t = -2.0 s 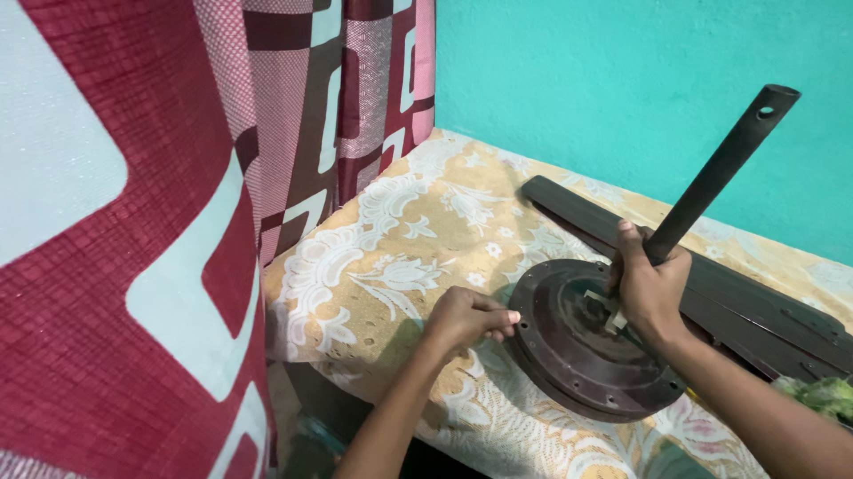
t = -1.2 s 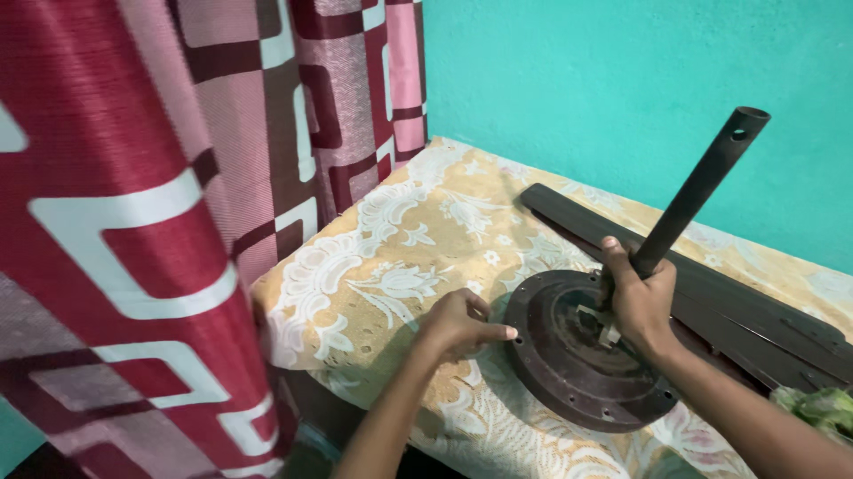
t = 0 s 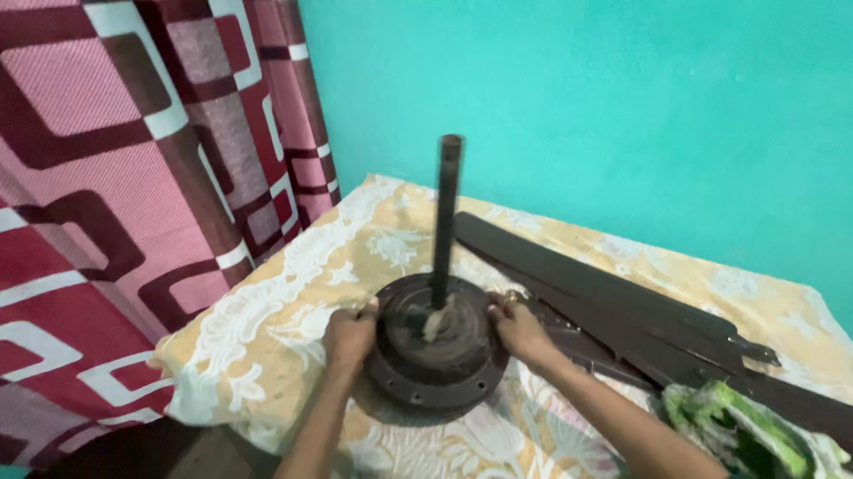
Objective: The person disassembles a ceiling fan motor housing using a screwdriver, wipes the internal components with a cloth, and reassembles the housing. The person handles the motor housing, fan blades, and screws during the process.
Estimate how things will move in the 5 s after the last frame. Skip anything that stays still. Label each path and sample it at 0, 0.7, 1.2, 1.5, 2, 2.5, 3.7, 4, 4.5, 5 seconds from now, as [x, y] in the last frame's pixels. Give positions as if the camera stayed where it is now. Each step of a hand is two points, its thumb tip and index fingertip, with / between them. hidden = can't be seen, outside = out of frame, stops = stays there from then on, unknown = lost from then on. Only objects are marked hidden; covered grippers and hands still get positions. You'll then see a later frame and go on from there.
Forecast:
dark brown fan motor housing with downrod: [435, 342] [430, 339] [430, 341] [433, 351] [432, 348] [428, 351] [428, 356] [421, 366] stops
yellow-handled screwdriver: [587, 404] [587, 404] [587, 404] [587, 404] [587, 404] [587, 404] [587, 404] [597, 402] [520, 348] [523, 237]
left hand: [375, 301]/[365, 320] [364, 315]/[361, 296] [363, 321]/[359, 301] [418, 305]/[377, 270] [436, 299]/[408, 263] [439, 304]/[411, 271] [443, 305]/[414, 267] [456, 308]/[422, 270] [568, 349]/[573, 301] [574, 235]/[552, 155]
right hand: [494, 305]/[493, 298] [479, 300]/[478, 286] [476, 304]/[468, 288] [548, 331]/[538, 331] [564, 358]/[554, 357] [498, 361]/[488, 353] [553, 387]/[556, 375] [567, 370]/[562, 371] [543, 296]/[536, 294] [504, 279]/[502, 272]

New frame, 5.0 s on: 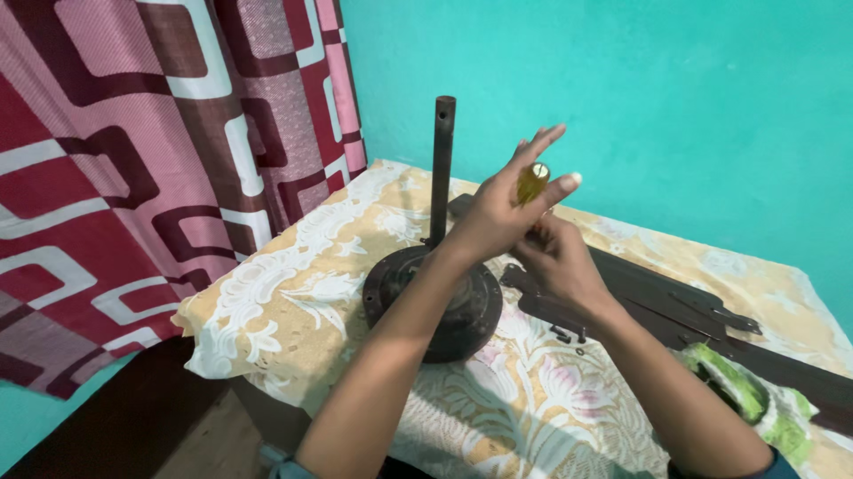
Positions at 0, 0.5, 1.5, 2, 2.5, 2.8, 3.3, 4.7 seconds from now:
yellow-handled screwdriver: [528, 194] [516, 220] [507, 231] [508, 237] [508, 238] [504, 232] [493, 240] [487, 229]
left hand: [574, 188]/[558, 121] [501, 272]/[496, 254] [496, 274]/[501, 260] [495, 278]/[504, 263] [507, 283]/[506, 274] [509, 277]/[502, 271] [511, 270]/[501, 262] [508, 224]/[496, 204]
right hand: [509, 240]/[508, 235] [511, 248]/[509, 246] [498, 263]/[512, 265] [493, 267]/[508, 261] [506, 238]/[510, 204] [494, 237]/[513, 178] [502, 214]/[495, 178] [492, 197]/[483, 169]

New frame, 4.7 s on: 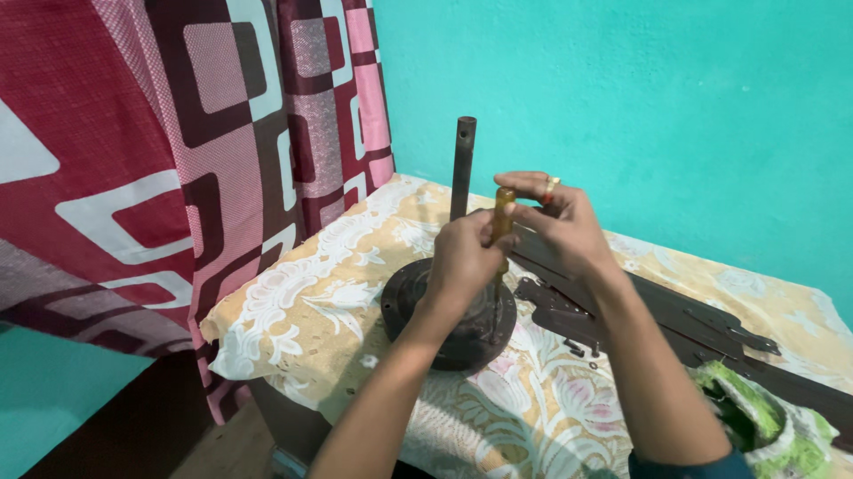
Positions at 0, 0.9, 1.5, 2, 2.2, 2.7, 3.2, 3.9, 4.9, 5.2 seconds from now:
yellow-handled screwdriver: [501, 239] [507, 250] [514, 258] [520, 257] [523, 258] [531, 260] [538, 260] stops
left hand: [520, 237]/[509, 217] [467, 256]/[405, 229] [465, 277]/[447, 275] [464, 277]/[447, 276] stops
right hand: [505, 211]/[498, 185] [504, 210]/[499, 190] [516, 226]/[514, 194] [520, 221]/[518, 192] [524, 223]/[521, 196] [538, 226]/[536, 199] [549, 227]/[547, 200] [558, 225]/[557, 198] stops

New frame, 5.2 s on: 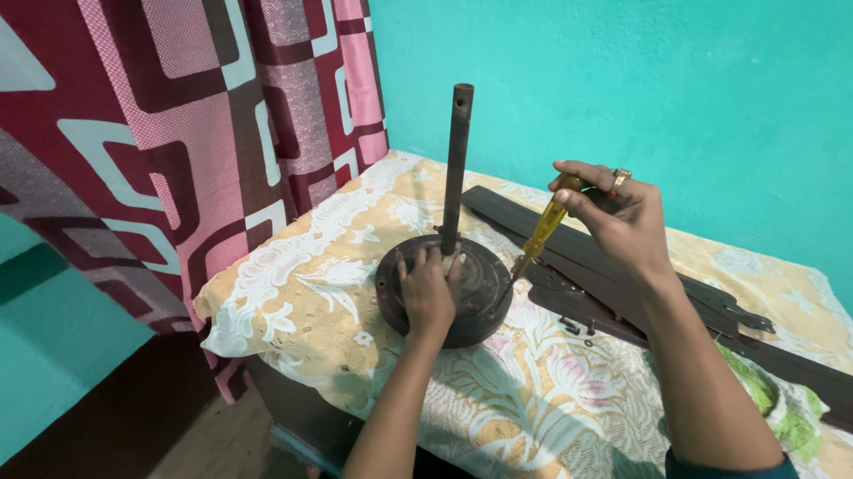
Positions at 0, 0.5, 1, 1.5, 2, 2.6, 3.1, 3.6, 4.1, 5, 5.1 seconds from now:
yellow-handled screwdriver: [542, 232] [540, 232] [502, 240] [537, 220] [522, 227] [518, 229] [517, 231] [513, 228] stops
left hand: [459, 255]/[444, 252] [460, 256]/[445, 252] [462, 259]/[446, 257] [529, 288]/[518, 269] [511, 276]/[505, 263] [510, 277]/[504, 267] [515, 277]/[507, 271] [512, 272]/[507, 261] [518, 224]/[513, 209] [528, 226]/[525, 218] [525, 227]/[517, 220]
right hand: [562, 196]/[557, 169] [553, 195]/[552, 169] [511, 204]/[509, 181] [546, 179]/[549, 151] [528, 190]/[528, 169] [523, 192]/[522, 170] [520, 193]/[517, 171] [522, 195]/[514, 160] [515, 183]/[504, 163] [505, 186]/[496, 165] [505, 187]/[501, 164]

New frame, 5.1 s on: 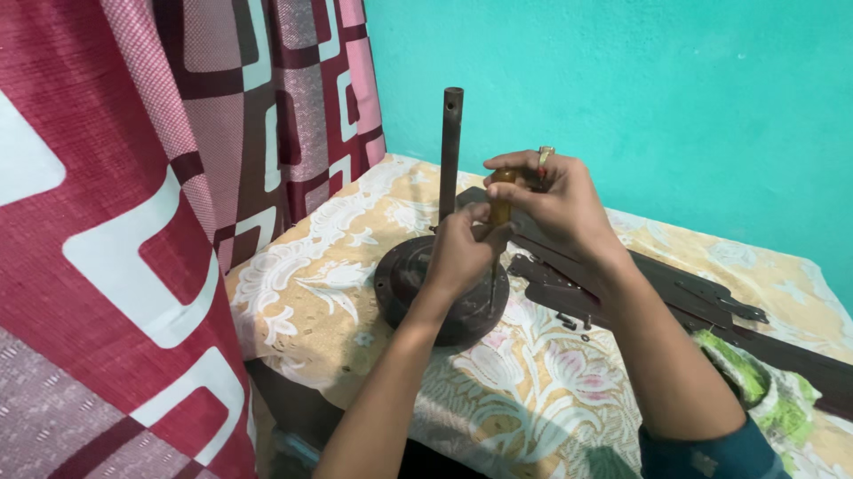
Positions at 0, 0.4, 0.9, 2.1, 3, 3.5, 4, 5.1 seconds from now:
yellow-handled screwdriver: [498, 224] [501, 221] [505, 222] [450, 208] [443, 219] [437, 220] [438, 219] [440, 211]
left hand: [514, 228]/[507, 221] [517, 226]/[508, 209] [515, 230]/[514, 206] [468, 211]/[461, 199] [457, 225]/[452, 216] [455, 225]/[447, 214] [457, 225]/[448, 215] [456, 217]/[449, 204]
right hand: [493, 189]/[488, 167] [505, 190]/[500, 163] [500, 196]/[495, 168] [497, 298]/[489, 293] [484, 311]/[495, 307] [487, 309]/[486, 305] stops

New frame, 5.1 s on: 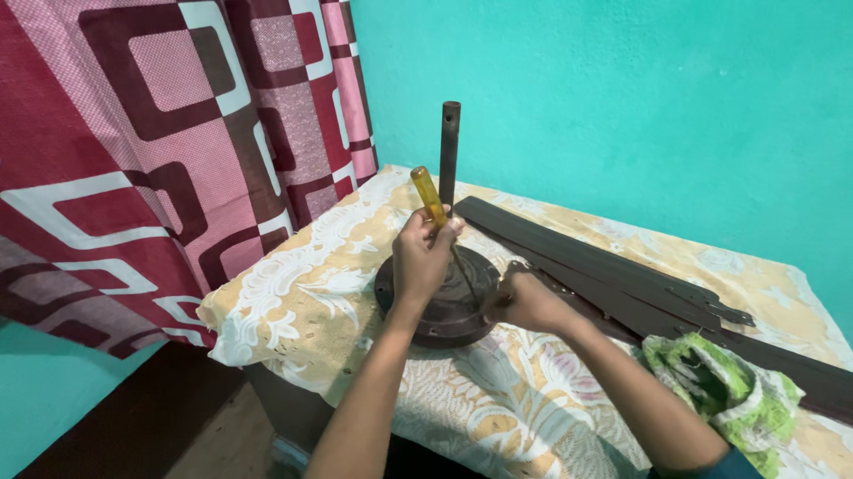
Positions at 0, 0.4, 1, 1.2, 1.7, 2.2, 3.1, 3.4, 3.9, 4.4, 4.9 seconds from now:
yellow-handled screwdriver: [439, 216] [443, 217] [444, 215] [442, 217] [439, 212] [347, 223] [414, 229] [424, 238] [422, 236] [396, 202] [442, 219]
left hand: [453, 222]/[448, 209] [459, 222]/[452, 210] [461, 223]/[456, 210] [459, 224]/[452, 211] [454, 217]/[446, 206] [352, 216]/[365, 218] [449, 244]/[421, 230] [458, 243]/[429, 235] [456, 240]/[421, 236] [407, 189]/[424, 191] [451, 202]/[465, 209]
right hand: [483, 310]/[484, 307] [485, 315]/[483, 309] [490, 312]/[487, 312] [487, 310]/[483, 308] [487, 308]/[486, 305] [425, 220]/[434, 222] [503, 254]/[505, 245] [532, 255]/[500, 260] [514, 262]/[484, 265] [486, 316]/[480, 302] [494, 310]/[482, 293]

